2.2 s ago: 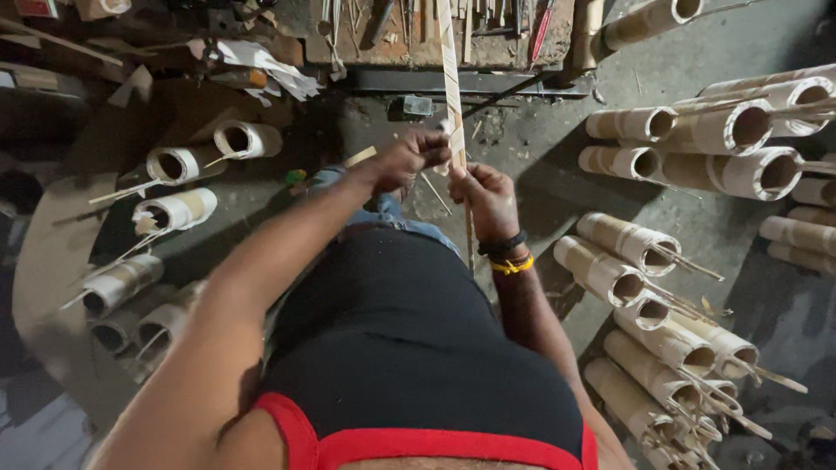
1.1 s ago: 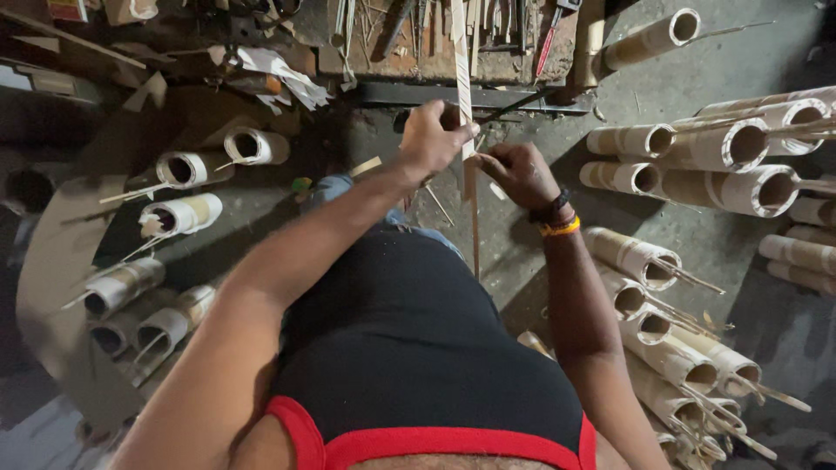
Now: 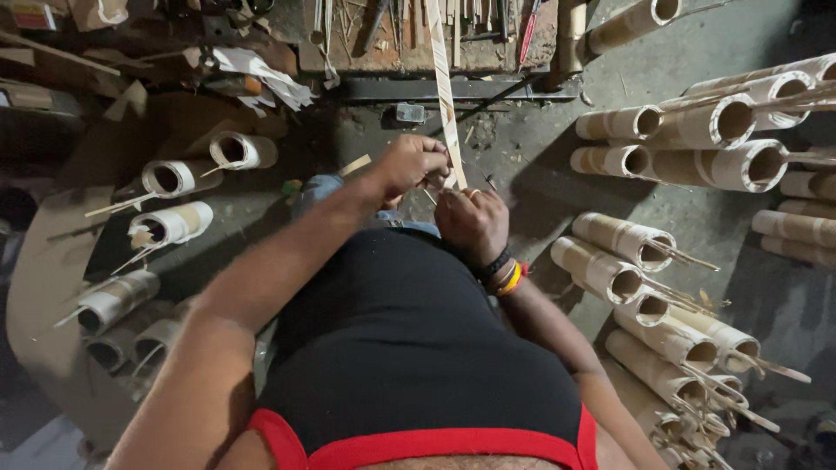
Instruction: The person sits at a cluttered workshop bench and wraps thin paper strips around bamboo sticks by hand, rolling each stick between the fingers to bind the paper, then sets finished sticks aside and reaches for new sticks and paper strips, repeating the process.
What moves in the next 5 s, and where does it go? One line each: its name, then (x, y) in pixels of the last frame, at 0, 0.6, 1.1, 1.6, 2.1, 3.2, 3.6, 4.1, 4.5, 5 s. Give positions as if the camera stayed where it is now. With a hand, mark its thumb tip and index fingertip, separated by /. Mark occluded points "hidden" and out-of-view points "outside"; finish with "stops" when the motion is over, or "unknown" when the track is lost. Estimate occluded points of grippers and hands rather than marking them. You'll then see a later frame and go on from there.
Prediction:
long paper-wrapped bamboo stick: (449, 125) (446, 137) (447, 137) (442, 142) (442, 141) (428, 150) (431, 150) stops
thin off-white paper strip: (452, 180) (428, 189) (429, 175) (417, 181) (450, 178) (446, 188) (425, 204) (426, 175) (418, 196) (456, 220)
left hand: (448, 164)/(450, 167) (438, 180)/(438, 182) (418, 176)/(420, 173) (405, 201)/(402, 196) (488, 225)/(484, 220) (429, 166)/(427, 165) (433, 191)/(431, 192) (423, 192)/(430, 192) (418, 208)/(412, 205) (446, 195)/(427, 201)
right hand: (442, 199)/(446, 201) (419, 210)/(422, 208) (461, 173)/(458, 168) (449, 176)/(437, 179) (452, 186)/(438, 190) (431, 196)/(423, 212) (438, 196)/(432, 185) (433, 169)/(433, 170) (440, 192)/(443, 175) (443, 196)/(446, 183)

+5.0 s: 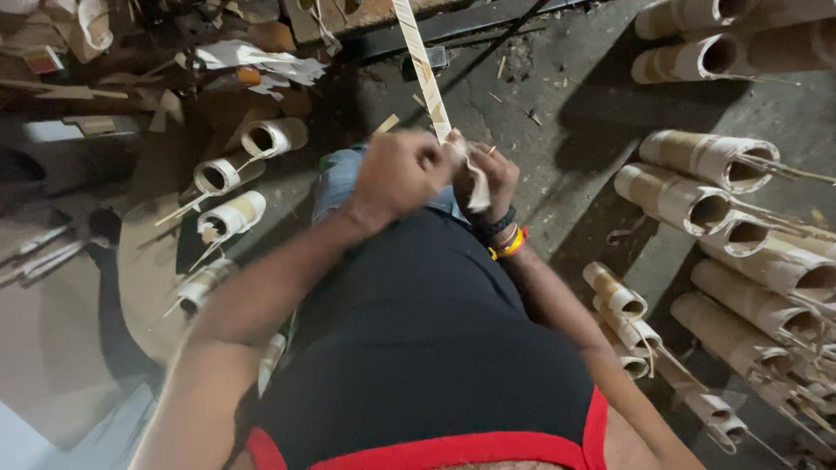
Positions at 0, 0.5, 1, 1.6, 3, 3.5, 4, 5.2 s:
long paper-wrapped bamboo stick: (436, 111) (439, 114) (439, 116) (438, 122) (445, 121) (440, 133) (440, 135) (438, 127)
thin off-white paper strip: (473, 180) (497, 168) (493, 157) (448, 177) (459, 159) (452, 164) (456, 180) (456, 168)
left hand: (454, 155)/(436, 165) (446, 141)/(450, 149) (447, 149)/(449, 149) (450, 171)/(450, 168) (457, 164)/(455, 154) (439, 159)/(418, 157) (453, 193)/(449, 191) (452, 175)/(472, 179)
right hand: (456, 155)/(457, 139) (463, 145)/(461, 151) (463, 151)/(454, 169) (449, 175)/(441, 179) (464, 175)/(476, 179) (464, 179)/(458, 184) (468, 188)/(464, 182) (466, 183)/(464, 198)

